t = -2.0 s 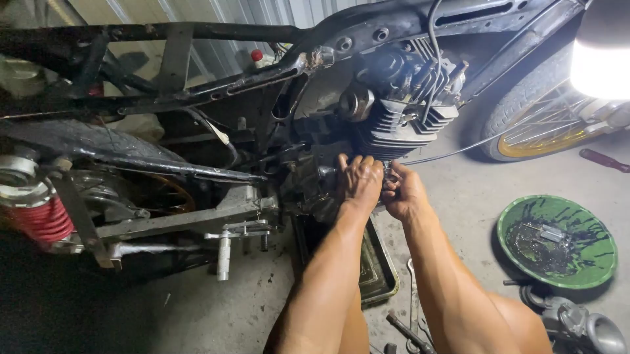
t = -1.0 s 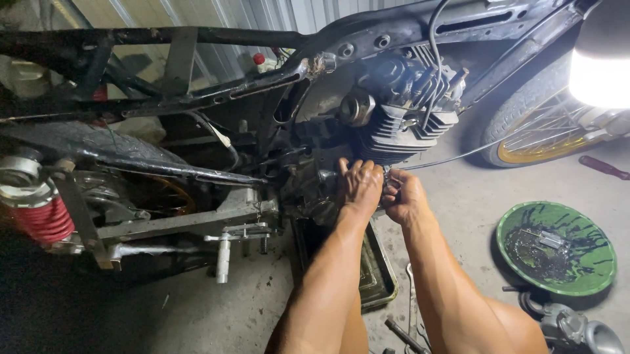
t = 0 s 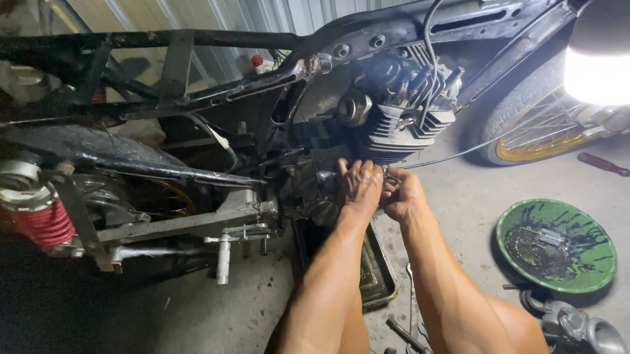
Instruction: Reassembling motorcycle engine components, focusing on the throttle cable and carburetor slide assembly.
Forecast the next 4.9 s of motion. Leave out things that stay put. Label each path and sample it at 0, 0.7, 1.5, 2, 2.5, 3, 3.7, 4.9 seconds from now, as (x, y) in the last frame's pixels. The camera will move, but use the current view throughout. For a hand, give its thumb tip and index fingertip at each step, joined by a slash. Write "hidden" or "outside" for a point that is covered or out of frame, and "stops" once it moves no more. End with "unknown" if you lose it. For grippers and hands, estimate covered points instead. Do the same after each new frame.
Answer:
left hand: (372, 173)/(375, 177) (377, 174)/(378, 177) (379, 177)/(375, 178) (376, 174)/(376, 178) (369, 173)/(366, 173) (362, 184)/(363, 187) stops
right hand: (389, 168)/(392, 173) (393, 163)/(393, 173) (389, 167)/(391, 174) (389, 169)/(392, 174) (384, 183)/(382, 166) (382, 194)/(374, 177) (379, 191)/(381, 186) (379, 189)/(385, 177)

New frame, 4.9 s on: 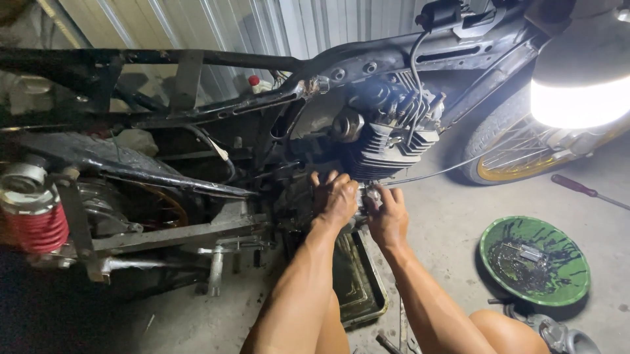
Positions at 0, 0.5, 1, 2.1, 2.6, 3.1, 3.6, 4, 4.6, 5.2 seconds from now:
left hand: (353, 192)/(354, 193) (353, 192)/(353, 194) (352, 208)/(345, 184) (366, 186)/(365, 190) (366, 186)/(366, 189) (320, 176)/(315, 178) (338, 197)/(334, 202) (331, 197)/(328, 203) (338, 209)/(330, 208) (332, 206)/(326, 206)
right hand: (368, 199)/(373, 188) (365, 200)/(376, 189) (366, 202)/(372, 194) (387, 179)/(387, 186) (380, 180)/(385, 183) (381, 178)/(385, 182) (392, 177)/(388, 180) (374, 180)/(379, 180) (392, 181)/(385, 182) (386, 179)/(382, 186)

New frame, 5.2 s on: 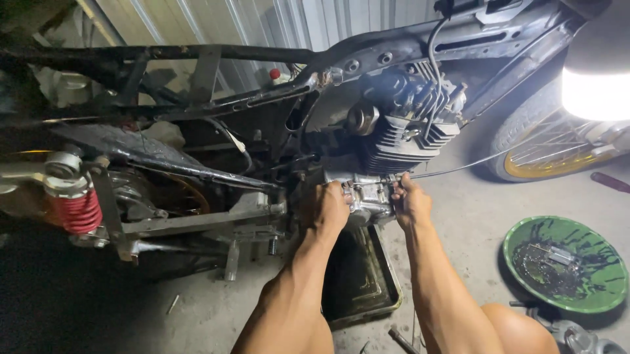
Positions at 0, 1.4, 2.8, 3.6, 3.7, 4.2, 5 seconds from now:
left hand: (350, 198)/(344, 197) (404, 179)/(392, 179) (397, 187)/(391, 179) (393, 183)/(387, 180) (388, 184)/(385, 180) (390, 181)/(389, 180) (395, 177)/(389, 179)
right hand: (407, 172)/(404, 179) (421, 170)/(411, 172) (399, 175)/(404, 178) (406, 168)/(400, 173) (408, 171)/(406, 175) (413, 170)/(412, 174) (407, 176)/(407, 179)

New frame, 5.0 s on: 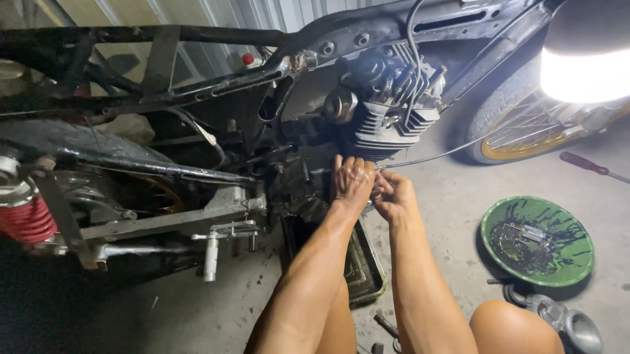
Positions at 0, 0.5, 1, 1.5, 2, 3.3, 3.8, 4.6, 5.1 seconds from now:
left hand: (372, 170)/(367, 173) (368, 168)/(367, 171) (373, 181)/(367, 174) (371, 173)/(367, 171) (366, 171)/(364, 172) (365, 171)/(365, 173) (362, 170)/(364, 175) (306, 172)/(306, 166) (266, 190)/(266, 179)
right hand: (384, 168)/(384, 172) (376, 162)/(379, 168) (378, 165)/(382, 170) (378, 164)/(379, 168) (375, 164)/(377, 168) (376, 164)/(378, 171) (374, 167)/(376, 172) (376, 184)/(375, 176) (367, 351)/(360, 334)

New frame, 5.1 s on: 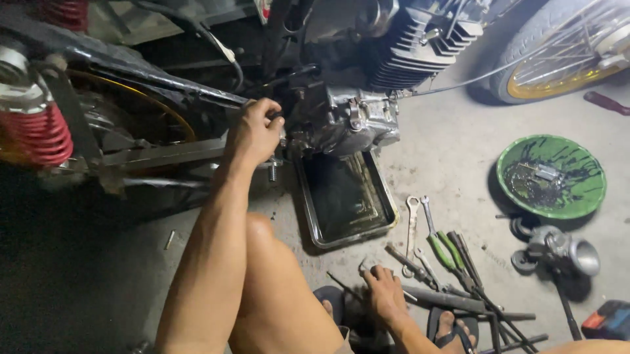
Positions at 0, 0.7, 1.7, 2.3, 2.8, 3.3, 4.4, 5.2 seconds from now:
teal and yellow rag: hidden (379, 346) (363, 111) (349, 172) (302, 172) (495, 184) (576, 260) (576, 260)
black rubber intake ring: (522, 228) (522, 228) (522, 228) (522, 228) (522, 228) (522, 228) (516, 214) (480, 216)
left hand: (278, 123)/(277, 112) (348, 140)/(318, 107) (329, 144)/(317, 113) (333, 164)/(316, 129) (285, 145)/(279, 167) (449, 196)/(442, 138) (376, 283)/(373, 280) (384, 297)/(380, 290)
right hand: (373, 288)/(365, 274) (475, 318)/(497, 322) (381, 118)/(388, 111) (359, 161)/(353, 164) (312, 184)/(308, 187) (500, 148)/(485, 137) (485, 227)/(492, 219) (463, 231)/(468, 213)

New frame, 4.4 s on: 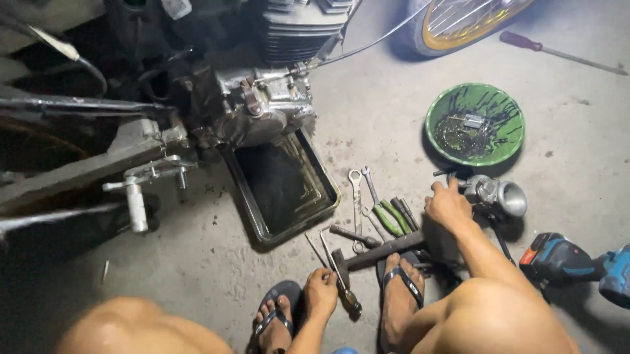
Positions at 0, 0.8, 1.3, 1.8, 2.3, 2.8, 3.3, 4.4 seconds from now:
black rubber intake ring: (455, 181) (417, 191) (414, 207) (414, 207) (414, 207) (414, 207) (414, 207) hidden
round metal carburetor cap: (455, 240) (455, 240) (455, 240) (439, 197) (349, 183) (135, 24) (60, 43) outside
left hand: (334, 276)/(330, 274) (340, 291)/(336, 284) (325, 276)/(323, 272) (335, 260)/(333, 257) (372, 183)/(363, 189) (232, 37)/(243, 51) (199, 45)/(209, 33) (188, 95)/(192, 92)
right hand: (430, 199)/(436, 189) (409, 207)/(412, 187) (435, 224)/(452, 205) (430, 221)/(435, 211) (382, 235)/(372, 204) (403, 175)/(409, 166) outside (217, 50)/(228, 47)

